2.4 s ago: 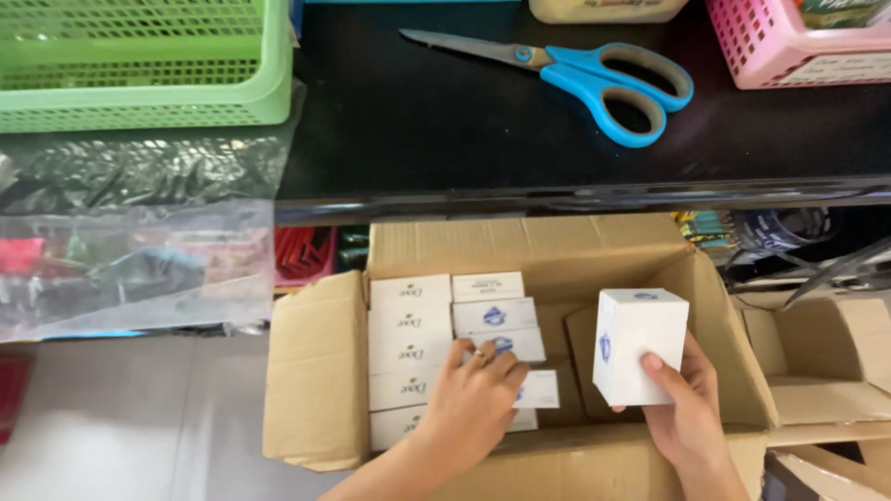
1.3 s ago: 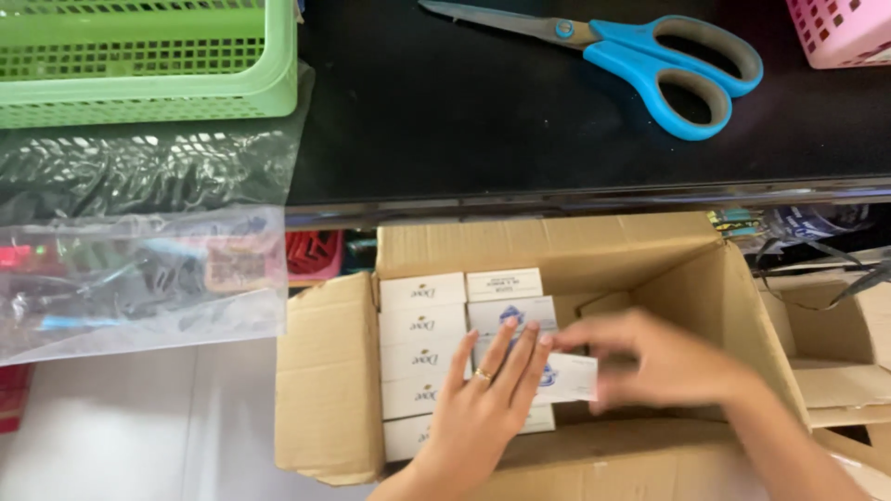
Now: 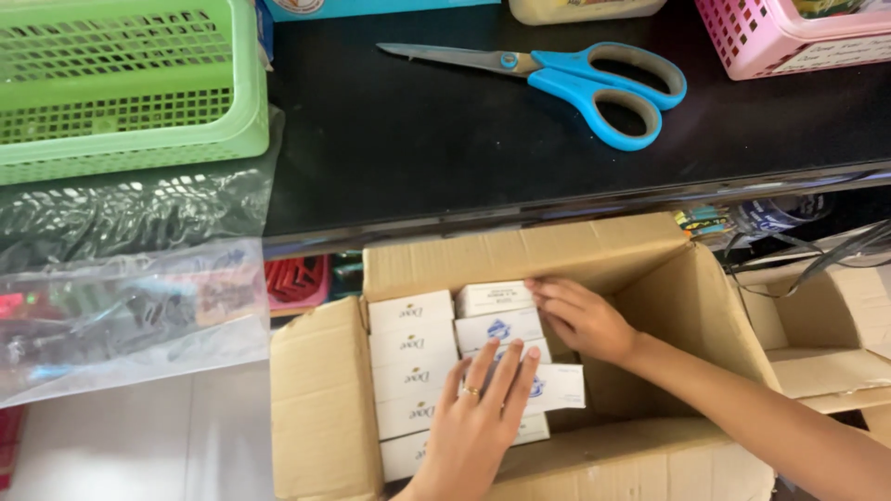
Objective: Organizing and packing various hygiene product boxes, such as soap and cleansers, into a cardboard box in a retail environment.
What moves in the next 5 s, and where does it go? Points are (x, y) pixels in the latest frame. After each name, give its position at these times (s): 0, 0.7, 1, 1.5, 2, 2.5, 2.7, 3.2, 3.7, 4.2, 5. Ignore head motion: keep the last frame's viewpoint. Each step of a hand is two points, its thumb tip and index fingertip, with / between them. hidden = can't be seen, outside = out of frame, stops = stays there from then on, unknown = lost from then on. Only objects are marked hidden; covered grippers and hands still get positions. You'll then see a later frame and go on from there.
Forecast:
white Safeguard soap box: (540, 387) (540, 388) (542, 395) (531, 362) (525, 351) (514, 352) (430, 333) (401, 344) (416, 324) (398, 308) (398, 308)
white Safeguard soap box: hidden hidden hidden (522, 389) (522, 389) (522, 389) (515, 389) (500, 371) (502, 354) (508, 353) hidden
white Safeguard soap box: (502, 357) (502, 357) (502, 357) (502, 357) (502, 357) (502, 357) (502, 357) (490, 337) (495, 318) (496, 315) hidden
white Safeguard soap box: (498, 330) (498, 330) (498, 330) (498, 316) (496, 295) stops
white sulfur soap box: (496, 296) (495, 294) (503, 300) (641, 343) (518, 431) stops
left hand: (512, 398)/(526, 347) (514, 403)/(527, 350) (512, 407)/(530, 355) (495, 389)/(515, 327) (503, 384)/(513, 319) (489, 386)/(493, 335) (437, 364)/(406, 325) (406, 372)/(364, 335) (404, 342)/(383, 306) (493, 379)/(495, 333) outside
right hand: (543, 314)/(536, 302) (542, 313)/(527, 280) (546, 319)/(534, 280) (681, 365)/(663, 314) (560, 444)/(530, 414) (561, 411)/(557, 351) (548, 408)/(540, 360) (514, 395)/(495, 325) (535, 382)/(542, 342) (757, 3)/(769, 9) outside

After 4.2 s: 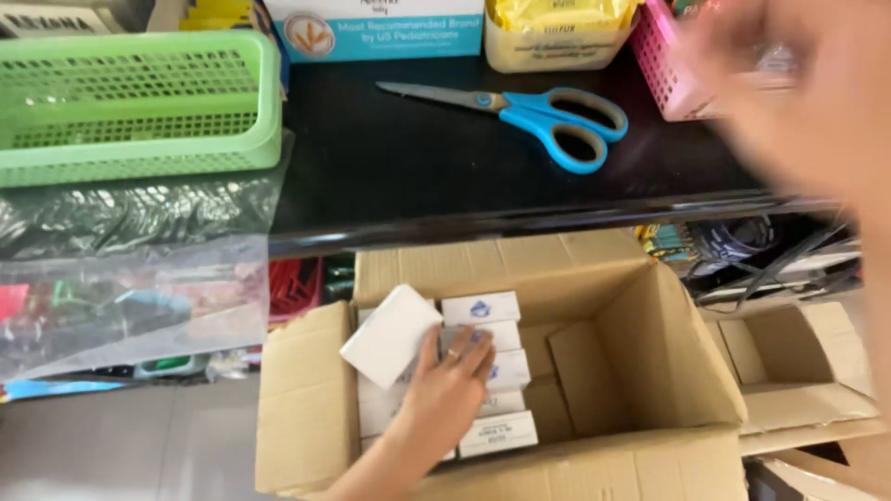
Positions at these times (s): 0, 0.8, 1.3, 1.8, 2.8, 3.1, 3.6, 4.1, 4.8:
white Safeguard soap box: (498, 370) hidden hidden hidden (538, 415) (528, 400) (521, 389) (547, 337) (540, 323)
white Safeguard soap box: (489, 337) hidden hidden hidden hidden hidden hidden hidden (508, 324)
white sulfur soap box: hidden outside outside outside (609, 322) (503, 389) (458, 382) (480, 364) (432, 366)
white sulfur soap box: hidden hidden hidden hidden (659, 260) (519, 336) (467, 335) (483, 318) (431, 320)
left hand: (484, 396)/(487, 353) outside outside outside (597, 353)/(573, 258) (497, 420)/(459, 351) (459, 412)/(412, 359) (479, 391)/(432, 344) (449, 383)/(387, 350)
right hand: (687, 86)/(699, 90) outside outside outside (667, 295)/(678, 230) (581, 340)/(563, 327) (530, 413)/(521, 365) (578, 348)/(562, 325) (559, 320)/(556, 316)

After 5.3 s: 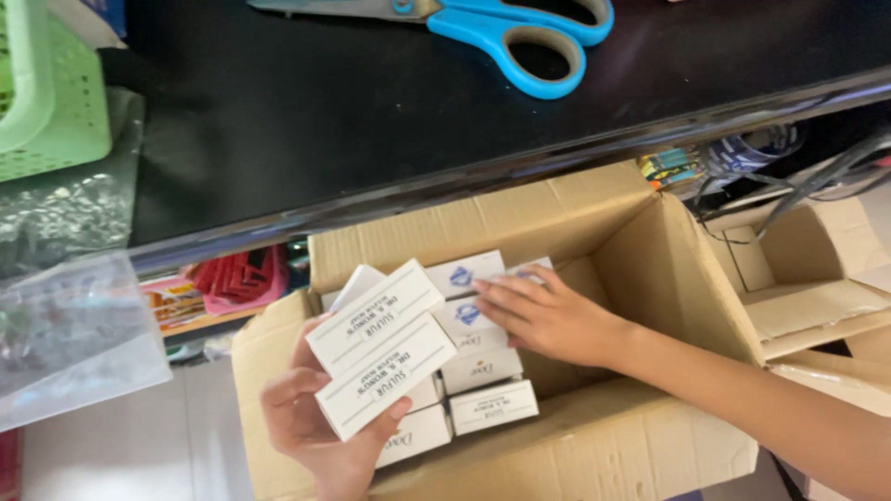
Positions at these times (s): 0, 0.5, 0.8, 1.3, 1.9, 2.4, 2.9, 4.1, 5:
white Safeguard soap box: (356, 288) (356, 288) (356, 288) (356, 288) (356, 288) (356, 288) (356, 288) (351, 358) (484, 327)
white Safeguard soap box: (468, 315) (494, 312) (575, 309) (532, 303) (535, 300) hidden hidden hidden hidden
white sulfur soap box: (387, 376) (389, 383) (411, 391) (422, 391) (442, 396) (374, 389) (481, 383) (497, 397) (507, 402)
white sulfur soap box: (374, 316) (376, 322) (404, 332) (412, 334) (432, 337) (351, 332) (470, 340) (488, 371) (489, 370)
left hand: (410, 401)/(318, 370) (412, 406)/(323, 376) (430, 414)/(348, 380) (439, 415)/(360, 384) (458, 417)/(379, 386) (404, 405)/(306, 397) (489, 403)/(439, 365) (510, 447)/(477, 356) (514, 432)/(479, 368)
right hand: (511, 344)/(479, 300) (541, 317)/(514, 296) (611, 309)/(581, 287) (561, 315)/(542, 283) (557, 297)/(538, 264) (502, 301)/(488, 262) (517, 408)/(453, 305) (404, 360)/(330, 311) (509, 346)/(480, 288)

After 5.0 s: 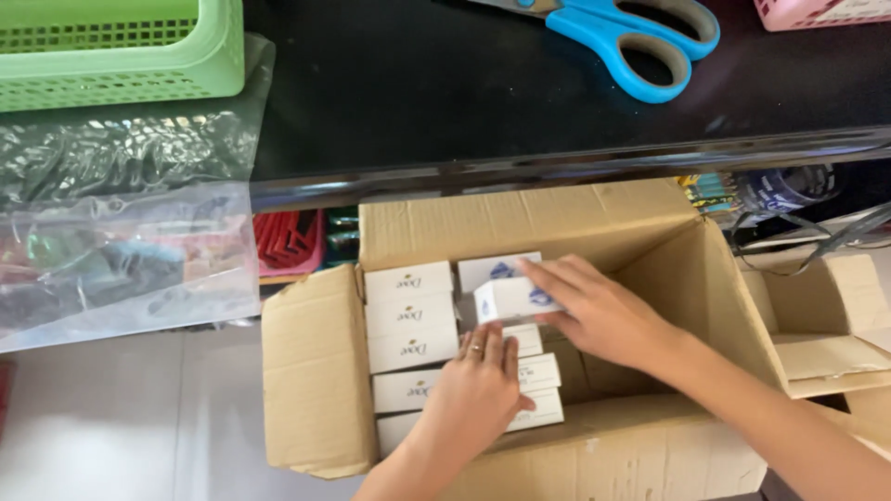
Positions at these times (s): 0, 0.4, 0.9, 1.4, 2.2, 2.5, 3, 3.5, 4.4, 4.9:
white Safeguard soap box: (518, 298) (500, 298) stops
left hand: (531, 404)/(503, 340) (508, 357)/(501, 328) (498, 340)/(483, 281) (514, 354)/(494, 284) (488, 406)/(482, 309) outside outside outside unknown
right hand: (537, 320)/(518, 261) (549, 283)/(532, 268) (546, 254)/(502, 259) (545, 285)/(508, 293) (573, 336)/(544, 286) outside outside outside outside outside

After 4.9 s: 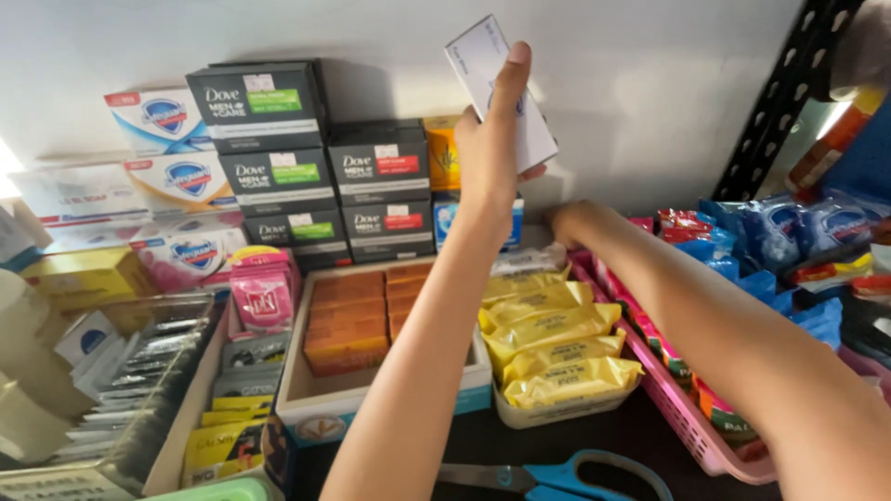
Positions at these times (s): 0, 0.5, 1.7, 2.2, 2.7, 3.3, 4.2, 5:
white Safeguard soap box: (501, 97) (561, 78) outside outside outside outside hidden hidden
white Safeguard soap box: hidden (647, 142) outside outside outside stops
orange papaya soap box: (445, 153) (445, 153) hidden hidden hidden hidden hidden (479, 148)
left hand: (521, 61)/(530, 102) (564, 33)/(569, 70) outside outside outside outside outside/(643, 493) (551, 356)/(527, 287)
right hand: (558, 242)/(555, 233) (652, 140)/(674, 140) outside outside outside outside outside (490, 162)/(472, 94)

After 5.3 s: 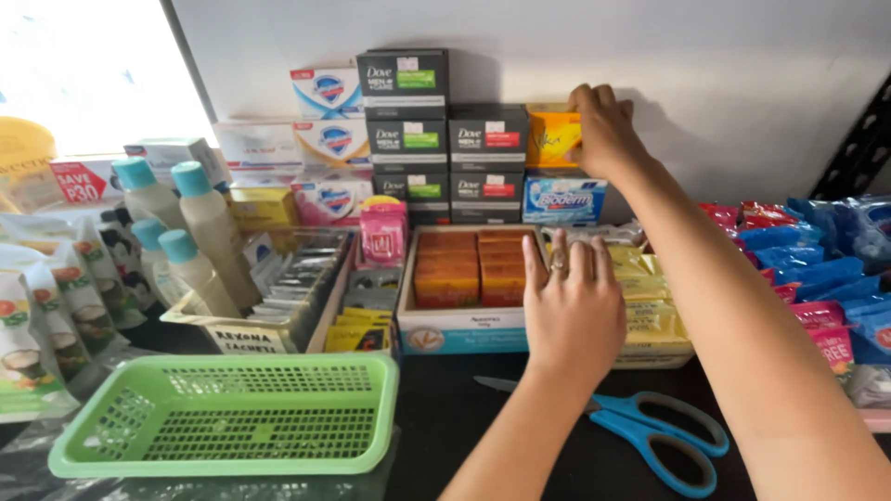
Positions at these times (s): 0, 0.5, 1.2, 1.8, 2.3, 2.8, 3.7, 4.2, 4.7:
orange papaya soap box: (561, 136) (596, 87) (470, 197) (463, 204) (475, 209) outside hidden hidden hidden
orange papaya soap box: hidden (561, 160) (561, 160) (537, 159) (600, 98) outside outside outside outside
left hand: (609, 289)/(592, 235) (605, 265)/(563, 202) (481, 192)/(441, 200) (468, 197)/(440, 208) (485, 200)/(455, 209) outside/(564, 455) outside outside outside
right hand: (570, 158)/(571, 106) (603, 122)/(626, 74) (571, 145)/(568, 136) (550, 166)/(553, 160) (621, 99)/(642, 75) outside outside outside outside

